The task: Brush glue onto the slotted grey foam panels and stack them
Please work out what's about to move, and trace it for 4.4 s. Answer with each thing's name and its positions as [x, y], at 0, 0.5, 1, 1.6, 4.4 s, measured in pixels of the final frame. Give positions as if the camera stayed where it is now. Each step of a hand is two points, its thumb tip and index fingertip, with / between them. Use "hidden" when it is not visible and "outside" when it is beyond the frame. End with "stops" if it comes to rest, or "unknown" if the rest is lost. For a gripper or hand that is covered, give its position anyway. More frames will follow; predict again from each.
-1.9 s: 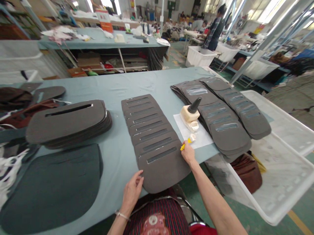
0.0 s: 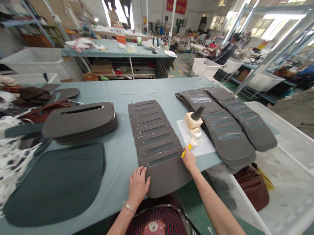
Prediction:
yellow-handled glue brush: [188, 148] [170, 156] [182, 151] [172, 154] [202, 140]
left hand: [147, 176]/[147, 169] [147, 179]/[145, 170] [147, 179]/[144, 170] [146, 178]/[144, 170] [110, 186]/[104, 185]
right hand: [186, 155]/[185, 151] [168, 155]/[167, 154] [179, 151]/[178, 152] [169, 153]/[168, 155] [201, 140]/[200, 140]

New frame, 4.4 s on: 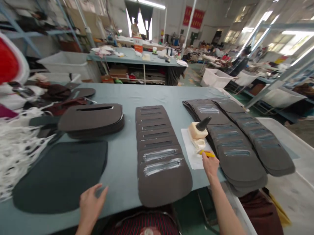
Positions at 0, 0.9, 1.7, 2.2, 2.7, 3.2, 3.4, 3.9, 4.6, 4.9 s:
yellow-handled glue brush: [206, 153] [164, 151] [162, 141] [174, 137] [205, 140] [209, 143] [209, 146] [147, 131] [145, 133] [169, 128]
left hand: [106, 187]/[101, 185] [137, 167]/[138, 162] [138, 152]/[140, 149] [140, 152]/[141, 149] [137, 148]/[137, 149] unknown
right hand: [205, 153]/[204, 153] [163, 152]/[163, 152] [162, 139]/[163, 140] [171, 138]/[171, 139] [201, 138]/[201, 141] [207, 142]/[207, 143] [206, 144]/[206, 146] [147, 130]/[148, 132] [147, 132]/[147, 132] [170, 127]/[170, 128]

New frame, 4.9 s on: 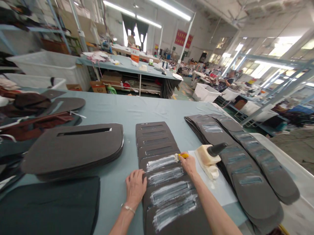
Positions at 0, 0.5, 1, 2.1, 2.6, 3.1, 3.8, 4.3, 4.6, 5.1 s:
yellow-handled glue brush: [182, 156] [184, 156] [156, 154] [166, 152] [154, 149] [153, 152] [177, 145] [171, 147] [156, 162] [188, 156]
left hand: [144, 178]/[145, 174] [144, 177]/[145, 174] [145, 170]/[147, 165] [146, 170]/[147, 165] [144, 163]/[145, 159] [144, 163]/[145, 160] [144, 162]/[146, 159] [141, 163]/[144, 159] [145, 176]/[147, 171] [146, 178]/[148, 172]
right hand: [184, 156]/[182, 155] [184, 155]/[183, 155] [160, 153]/[158, 153] [168, 153]/[166, 153] [158, 150]/[156, 149] [159, 149]/[157, 149] [177, 145]/[176, 145] [168, 149]/[166, 149] [157, 163]/[154, 163] [186, 156]/[184, 157]

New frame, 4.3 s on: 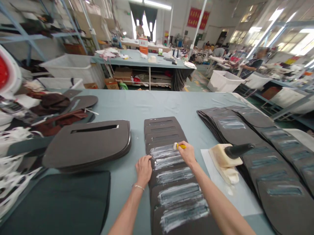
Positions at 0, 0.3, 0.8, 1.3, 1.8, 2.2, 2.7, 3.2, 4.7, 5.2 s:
yellow-handled glue brush: [180, 146] [163, 163] [200, 157] [162, 173] [177, 168] [199, 164] [168, 183] [204, 176] [210, 188] [170, 214]
left hand: [148, 162]/[151, 158] [151, 176]/[154, 171] [153, 179]/[155, 172] [156, 187]/[157, 180] [157, 188]/[157, 180] [156, 187]/[157, 179] [158, 205]/[159, 195] [157, 204]/[159, 195] [158, 206]/[159, 196] [158, 224]/[159, 214]
right hand: [177, 148]/[175, 148] [164, 164]/[161, 164] [198, 158]/[195, 158] [165, 174]/[162, 172] [182, 169]/[179, 168] [203, 162]/[201, 163] [171, 184]/[168, 184] [200, 176]/[198, 177] [213, 186]/[210, 186] [176, 211]/[173, 211]

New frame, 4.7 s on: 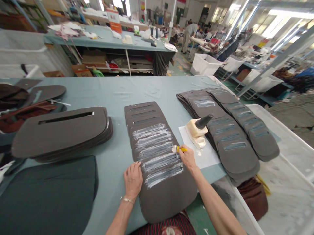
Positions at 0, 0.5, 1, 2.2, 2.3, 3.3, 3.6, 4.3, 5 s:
yellow-handled glue brush: [180, 149] [147, 170] [181, 157] [186, 160] [179, 166] [162, 186] [191, 169] [157, 190] [216, 155]
left hand: [140, 170]/[141, 163] [140, 180]/[141, 175] [143, 182]/[143, 176] [144, 191]/[144, 184] [144, 191]/[144, 184] [145, 201]/[145, 193] [146, 201]/[145, 193] [146, 202]/[145, 194] [144, 203]/[140, 193]
right hand: [181, 147]/[180, 149] [152, 168]/[150, 169] [177, 158]/[176, 159] [185, 161]/[183, 162] [182, 164]/[180, 164] [166, 186]/[164, 186] [190, 169]/[189, 170] [165, 188]/[162, 188] [214, 154]/[212, 154]

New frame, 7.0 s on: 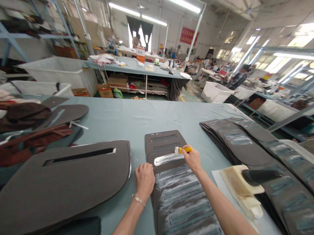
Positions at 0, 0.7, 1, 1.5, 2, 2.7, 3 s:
yellow-handled glue brush: [183, 150] [182, 139] [169, 144] [162, 134] [179, 130] stops
left hand: [151, 167]/[153, 166] [147, 157]/[152, 155] [146, 156]/[151, 155] [149, 146]/[151, 143] stops
right hand: [184, 149]/[183, 150] [181, 140]/[180, 140] [171, 144]/[170, 144] [163, 134]/[162, 134] [179, 131]/[177, 131] stops

